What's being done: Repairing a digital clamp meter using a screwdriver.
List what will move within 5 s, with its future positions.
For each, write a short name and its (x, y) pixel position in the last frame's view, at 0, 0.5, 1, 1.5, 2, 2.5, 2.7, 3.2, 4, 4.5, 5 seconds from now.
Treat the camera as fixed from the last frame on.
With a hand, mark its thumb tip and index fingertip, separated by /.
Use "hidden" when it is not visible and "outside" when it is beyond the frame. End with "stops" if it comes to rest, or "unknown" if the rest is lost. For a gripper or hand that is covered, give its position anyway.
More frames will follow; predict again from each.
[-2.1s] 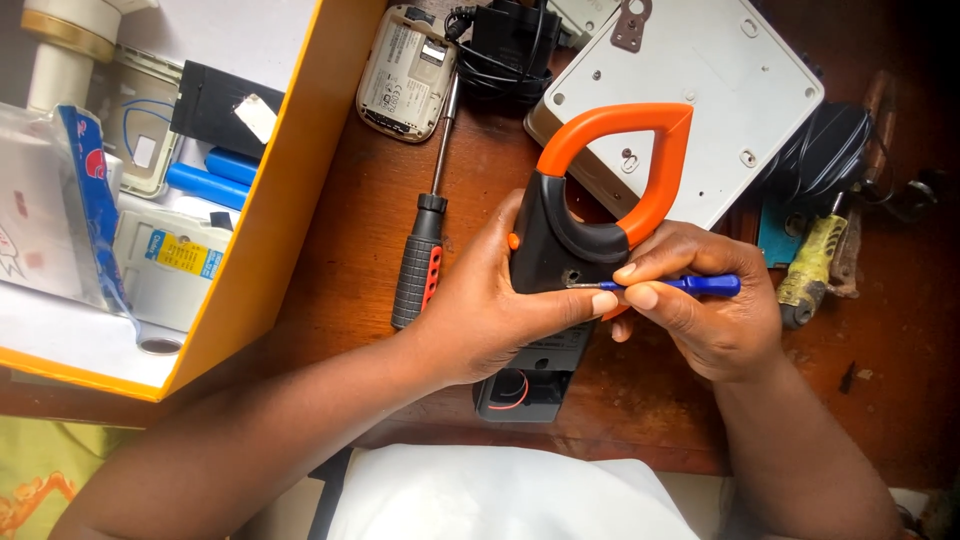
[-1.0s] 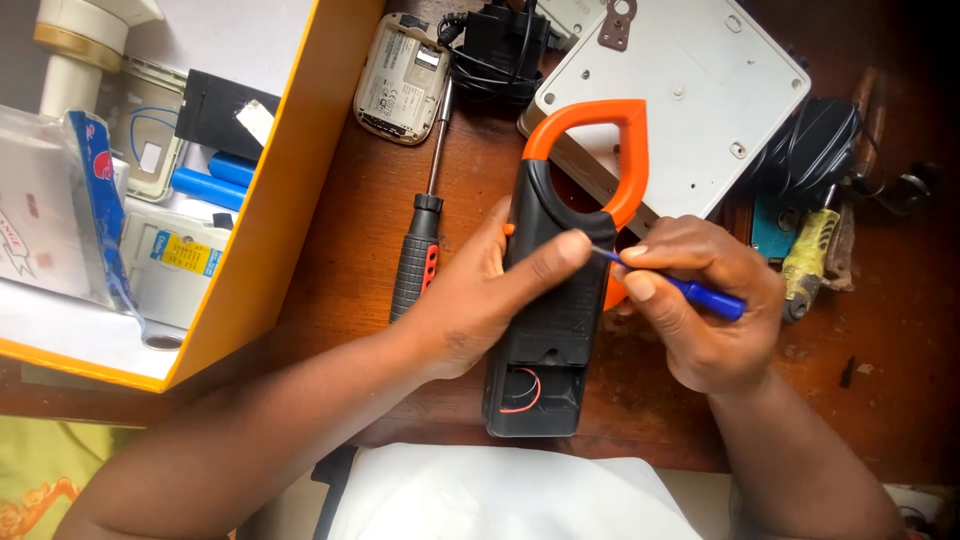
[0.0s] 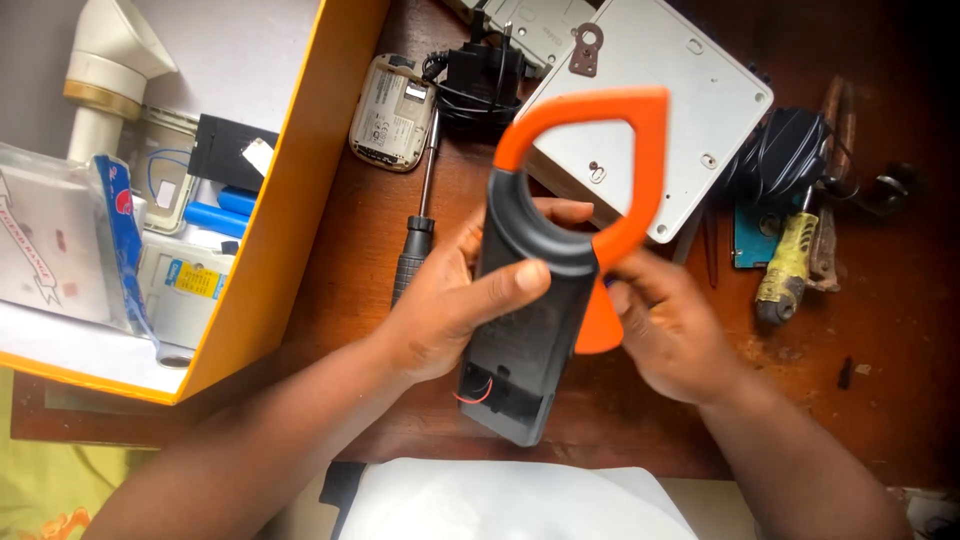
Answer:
orange and black clamp meter: (546, 267) (577, 284) (586, 295) (580, 273) (562, 272) (546, 264) (510, 250) (501, 230) (550, 253) (539, 246) (535, 250)
small blue screwdriver: (609, 280) hidden hidden hidden (584, 227) (584, 245) (559, 277) (662, 262) (623, 344) (604, 337) (596, 352)
left hand: (543, 267)/(566, 213) (567, 329)/(583, 242) (571, 347)/(589, 257) (566, 296)/(557, 201) (577, 335)/(564, 227) (565, 283)/(566, 231) (513, 232)/(538, 208) (446, 163)/(543, 174) (468, 177)/(577, 225) (458, 179)/(558, 217) (465, 190)/(558, 198)
right hand: (618, 289)/(586, 269) (645, 331)/(560, 270) (650, 381)/(544, 303) (592, 354)/(542, 270) (552, 346)/(540, 256) (567, 343)/(533, 250) (551, 326)/(519, 264) (588, 368)/(629, 215) (632, 361)/(618, 334) (589, 371)/(594, 330) (569, 366)/(583, 336)

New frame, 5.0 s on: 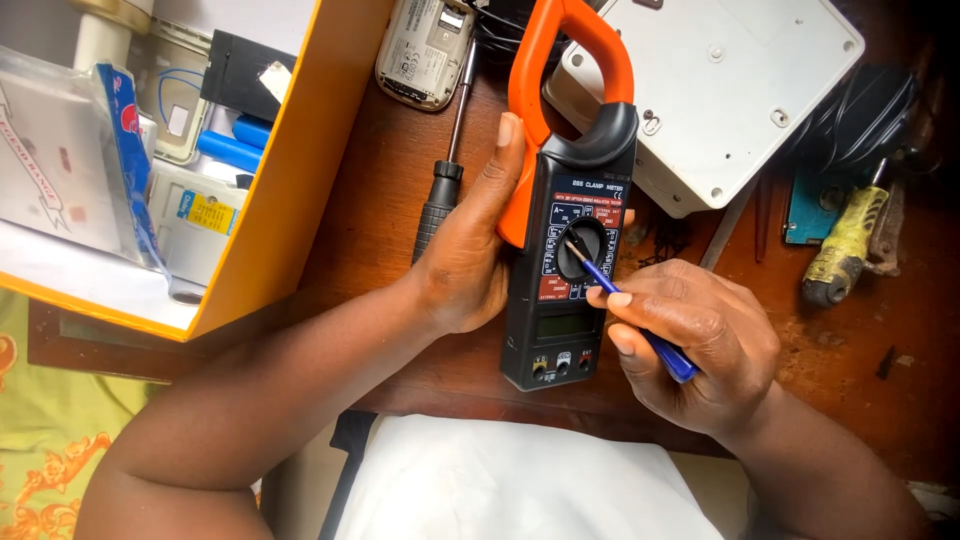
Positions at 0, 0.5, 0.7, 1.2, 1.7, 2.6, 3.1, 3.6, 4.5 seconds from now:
orange and black clamp meter: (573, 202) (565, 176) (578, 170) (594, 180) (580, 187) (584, 188) (584, 187) (581, 180) (580, 171)
small blue screwdriver: (633, 315) (683, 266) (685, 263) (661, 267) (692, 270) (649, 301) (658, 300) (696, 312) (716, 324)
left hand: (503, 128)/(602, 147) (580, 185)/(574, 132) (562, 167)/(588, 147) (581, 189)/(597, 146) (564, 176)/(592, 156) (574, 200)/(598, 169) (577, 199)/(601, 175) (568, 180)/(599, 182) (562, 170)/(596, 163)
right hand: (602, 328)/(621, 297) (659, 289)/(677, 259) (673, 272)/(675, 259) (650, 267)/(643, 255) (664, 267)/(677, 256) (621, 300)/(625, 278) (627, 300)/(623, 268) (645, 278)/(664, 247) (649, 266)/(652, 246)

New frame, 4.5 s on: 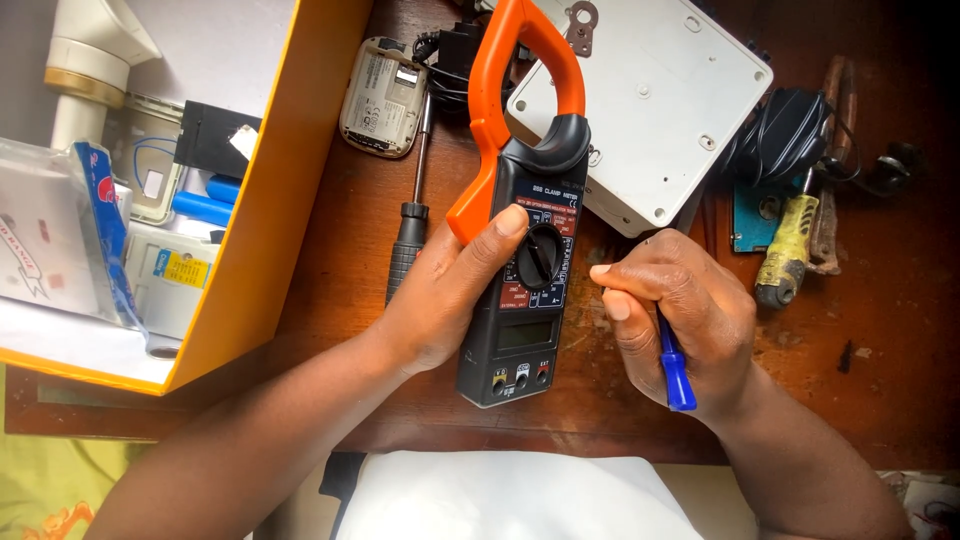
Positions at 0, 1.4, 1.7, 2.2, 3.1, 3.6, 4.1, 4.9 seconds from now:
orange and black clamp meter: (531, 210) (529, 193) (521, 187) (522, 200) (537, 195) (525, 194) (536, 202) (539, 202)
small blue screwdriver: (667, 345) (714, 323) (643, 314) (620, 321) (630, 320) (663, 303) (648, 299) (663, 302)
left hand: (511, 213)/(548, 201) (492, 188)/(550, 197) (481, 173)/(547, 194) (484, 180)/(546, 203) (495, 191)/(546, 216) (463, 166)/(540, 179) (475, 174)/(549, 189) (479, 178)/(550, 194)
right hand: (602, 294)/(604, 275) (702, 324)/(695, 275) (602, 315)/(602, 291) (589, 321)/(592, 309) (604, 328)/(597, 315) (628, 308)/(623, 293) (613, 307)/(617, 288) (631, 298)/(641, 289)

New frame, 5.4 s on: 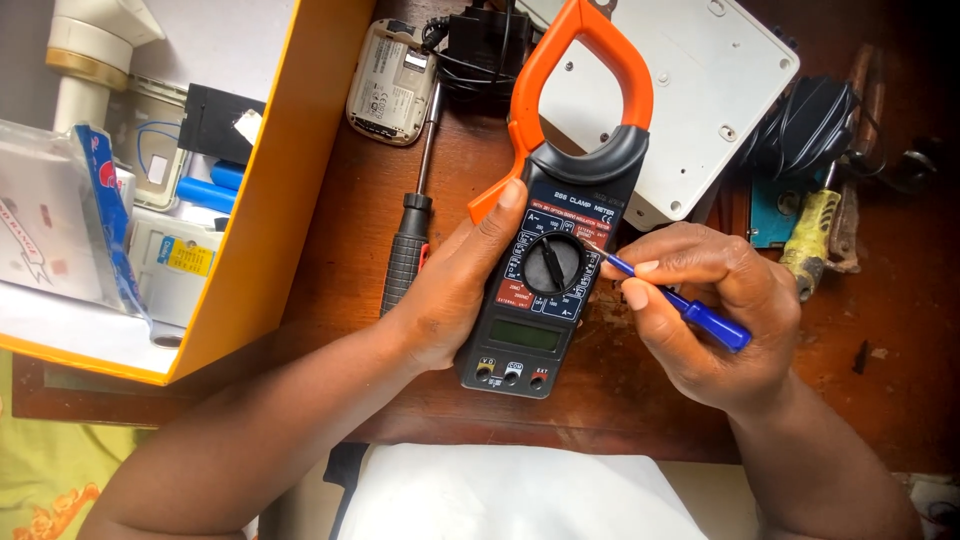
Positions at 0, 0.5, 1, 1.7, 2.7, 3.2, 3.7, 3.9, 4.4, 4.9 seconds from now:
orange and black clamp meter: (558, 213) (556, 213) (556, 211) (566, 229) (558, 217) (565, 224) (564, 227) (561, 218) (564, 225) (565, 232)
small blue screwdriver: (670, 295) (672, 303) (667, 298) (672, 297) (711, 267) (702, 270) (693, 271) (713, 270) (727, 259) (719, 260)
left hand: (507, 183)/(572, 207) (505, 180)/(568, 202) (503, 185)/(568, 212) (520, 196)/(587, 227) (514, 198)/(571, 207) (521, 205)/(580, 219) (523, 208)/(575, 226) (522, 205)/(569, 225) (531, 211)/(577, 232) (523, 198)/(578, 234)
right hand: (636, 283)/(652, 272) (639, 287)/(649, 281) (634, 288)/(646, 279) (640, 291)/(648, 282) (672, 253)/(678, 242) (666, 256)/(670, 243) (660, 260)/(663, 248) (674, 253)/(677, 241) (682, 248)/(679, 252) (674, 262)/(675, 254)

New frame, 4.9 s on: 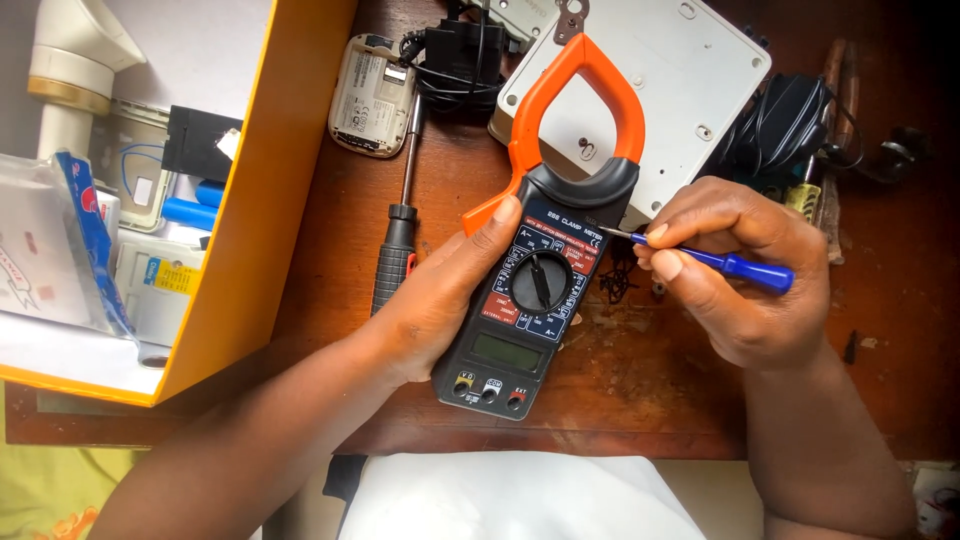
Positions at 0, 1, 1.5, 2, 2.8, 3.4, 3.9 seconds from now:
small blue screwdriver: (702, 256) (668, 248) (698, 236) (692, 239) (688, 240) (664, 257) (664, 256)
left hand: (503, 202)/(563, 236) (483, 186)/(562, 211) (490, 194)/(574, 216) (491, 194)/(573, 233) (496, 205)/(564, 215) (449, 186)/(549, 214) (460, 188)/(548, 214)
right hand: (658, 260)/(659, 252) (638, 255)/(637, 239) (672, 240)/(672, 233) (670, 248)/(668, 244) (664, 240)/(654, 233) (646, 264)/(643, 244) (641, 259)/(635, 246)

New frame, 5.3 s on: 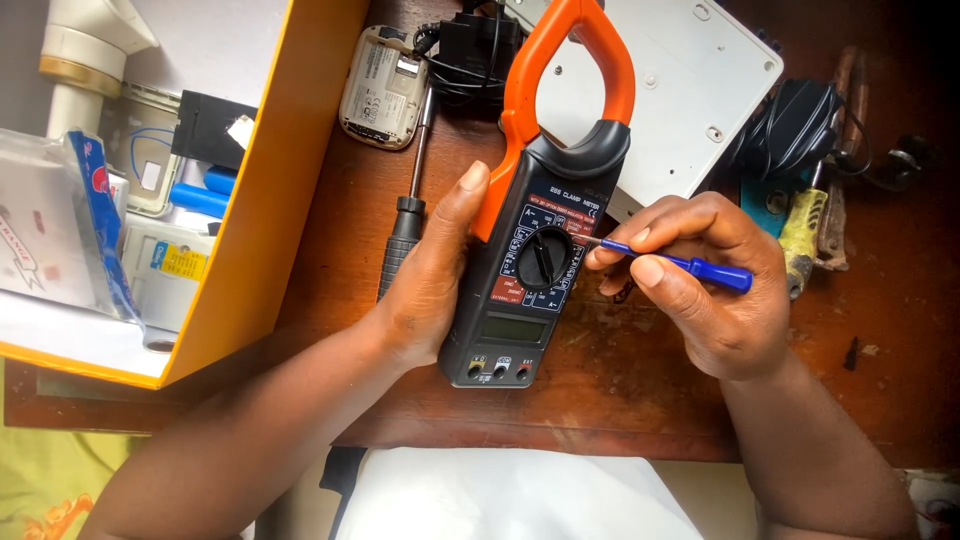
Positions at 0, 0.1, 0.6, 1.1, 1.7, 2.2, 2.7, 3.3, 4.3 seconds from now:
orange and black clamp meter: (546, 207) (547, 206) (551, 216) (552, 222) (559, 229) (552, 221) (554, 226) stops
left hand: (473, 171)/(561, 205) (473, 174)/(559, 209) (475, 174)/(572, 214) (488, 186)/(568, 229) (501, 193)/(573, 246) (488, 186)/(566, 230) (493, 191)/(572, 244) (494, 193)/(572, 238) (494, 198)/(562, 239)
right hand: (644, 264)/(646, 250) (645, 262)/(646, 246) (644, 266)/(640, 252) (638, 265)/(626, 246) (623, 278)/(615, 250) (636, 266)/(627, 254) (621, 269)/(617, 251) stops

